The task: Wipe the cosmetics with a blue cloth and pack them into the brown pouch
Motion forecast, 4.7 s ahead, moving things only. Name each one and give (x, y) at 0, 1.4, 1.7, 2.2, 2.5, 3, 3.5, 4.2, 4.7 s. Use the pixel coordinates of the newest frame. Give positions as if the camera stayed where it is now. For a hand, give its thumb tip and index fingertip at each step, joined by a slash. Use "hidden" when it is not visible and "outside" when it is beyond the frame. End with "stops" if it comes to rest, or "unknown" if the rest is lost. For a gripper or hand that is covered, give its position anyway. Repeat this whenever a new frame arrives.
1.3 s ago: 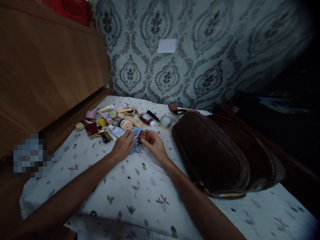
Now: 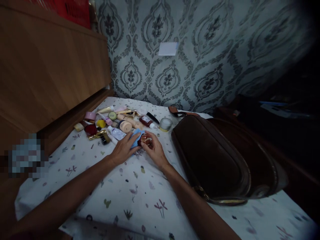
blue cloth: (137, 138) (140, 147) (136, 156) (132, 160) (129, 166) (130, 158) (137, 165) stops
red jar with rose-gold lid: (143, 139) (149, 151) (148, 156) (146, 158) (145, 162) (146, 166) stops
left hand: (139, 146)/(140, 134) (143, 157)/(147, 142) (137, 162)/(141, 150) (130, 164)/(131, 160) (131, 162)/(128, 160) (130, 160)/(133, 153) (141, 171)/(145, 157) (146, 181)/(146, 160) (145, 175)/(146, 159)
right hand: (141, 142)/(143, 131) (145, 156)/(151, 147) (146, 165)/(151, 153) (146, 167)/(149, 153) (144, 171)/(148, 158) (147, 167)/(146, 160) (147, 170)/(146, 154) (147, 165)/(149, 164) (148, 170)/(146, 154)

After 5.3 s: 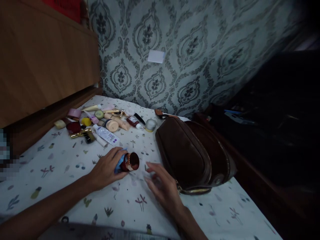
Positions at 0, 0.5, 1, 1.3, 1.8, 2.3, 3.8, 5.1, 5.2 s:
blue cloth: (120, 163) (121, 162) (121, 163) (123, 159) (125, 154) (122, 156) (133, 157) (120, 163) (120, 163)
red jar with rose-gold lid: (130, 162) (131, 162) (131, 161) (131, 161) (135, 156) (135, 156) (142, 155) (138, 157) (138, 157)
left hand: (125, 169)/(128, 153) (124, 170)/(128, 153) (127, 171)/(129, 153) (128, 170)/(131, 151) (129, 161)/(133, 152) (127, 159)/(131, 151) (127, 165)/(137, 160) (126, 159)/(129, 152) (126, 159)/(129, 152)

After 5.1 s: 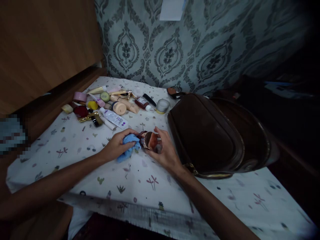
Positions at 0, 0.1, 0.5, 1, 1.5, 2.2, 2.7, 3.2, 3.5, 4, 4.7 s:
blue cloth: (130, 146) (130, 146) (128, 146) (128, 144) (126, 144) (140, 145) (144, 140) (138, 149) (135, 146) (129, 157) (162, 148)
red jar with rose-gold lid: (149, 141) (149, 141) (148, 143) (144, 147) (144, 148) (148, 146) (150, 142) (148, 145) (145, 151) (147, 150) (205, 126)
left hand: (136, 142)/(139, 135) (136, 142)/(139, 135) (133, 143)/(138, 135) (133, 141)/(138, 134) (131, 141)/(137, 133) (135, 156)/(147, 152) (135, 156)/(146, 153) (131, 158)/(145, 150) (133, 152)/(145, 142) (143, 156)/(145, 136) (184, 128)/(173, 111)
right hand: (145, 149)/(150, 129) (145, 149)/(149, 135) (142, 153)/(147, 138) (142, 156)/(144, 133) (141, 157)/(144, 139) (141, 152)/(143, 139) (153, 141)/(149, 141) (152, 146)/(146, 138) (149, 154)/(145, 141) (146, 156)/(147, 135) (185, 140)/(187, 115)

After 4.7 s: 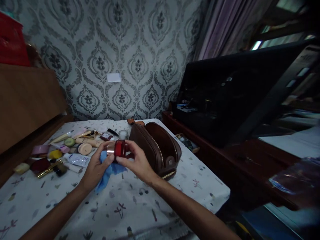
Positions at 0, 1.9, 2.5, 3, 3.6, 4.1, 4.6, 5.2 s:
blue cloth: (107, 170) (136, 160) (137, 160) (137, 159) (136, 159) (119, 163) (112, 163) (86, 156)
red jar with rose-gold lid: (117, 149) hidden (144, 136) (149, 136) hidden hidden hidden hidden
left hand: (115, 153)/(114, 143) (140, 151)/(141, 137) (140, 151)/(142, 137) (141, 150)/(144, 137) (142, 150)/(145, 136) (121, 156)/(122, 156) (112, 156)/(112, 157) (82, 144)/(82, 146)

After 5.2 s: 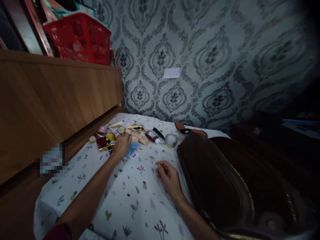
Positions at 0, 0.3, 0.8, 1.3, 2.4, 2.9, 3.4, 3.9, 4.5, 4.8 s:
blue cloth: (132, 149) (139, 152) (127, 147) (102, 139) (97, 157) (97, 180) (128, 183) (139, 175) (127, 172) (129, 183)
red jar with yellow-gold lid: (102, 142) (102, 142) (102, 142) (102, 142) (100, 151) (105, 169) (133, 180) (148, 175) (151, 172) (150, 172)
left hand: (131, 137)/(130, 138) (138, 140)/(138, 142) (126, 132)/(125, 134) (107, 128)/(103, 128) (102, 142)/(102, 144) (104, 161)/(105, 163) (137, 170)/(134, 175) (145, 163)/(145, 165) (132, 172)/(130, 161) (129, 180)/(135, 171)
right hand: (157, 164)/(155, 166) (157, 164)/(155, 166) (155, 164)/(155, 166) (156, 164)/(154, 166) (156, 167)/(154, 167) (152, 170)/(150, 170) (141, 186)/(140, 176) (141, 184)/(144, 167) (147, 177)/(149, 167) (147, 179)/(149, 167)

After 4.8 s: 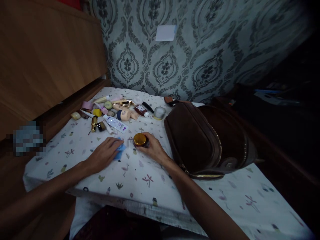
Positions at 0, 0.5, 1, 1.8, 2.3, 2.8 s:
blue cloth: (120, 151) (141, 138) (134, 139) (136, 137) (137, 136) (132, 137)
red jar with yellow-gold lid: (140, 141) (145, 141) (142, 139) (141, 140) (141, 138) (141, 132)
left hand: (119, 149)/(125, 141) (142, 142)/(146, 136) (135, 131)/(139, 130) (143, 146)/(143, 130) (143, 142)/(143, 131) (140, 138)/(137, 136)
right hand: (137, 147)/(139, 136) (138, 146)/(139, 138) (136, 143)/(139, 134) (141, 136)/(140, 135) (143, 134)/(140, 132) (141, 136)/(144, 127)

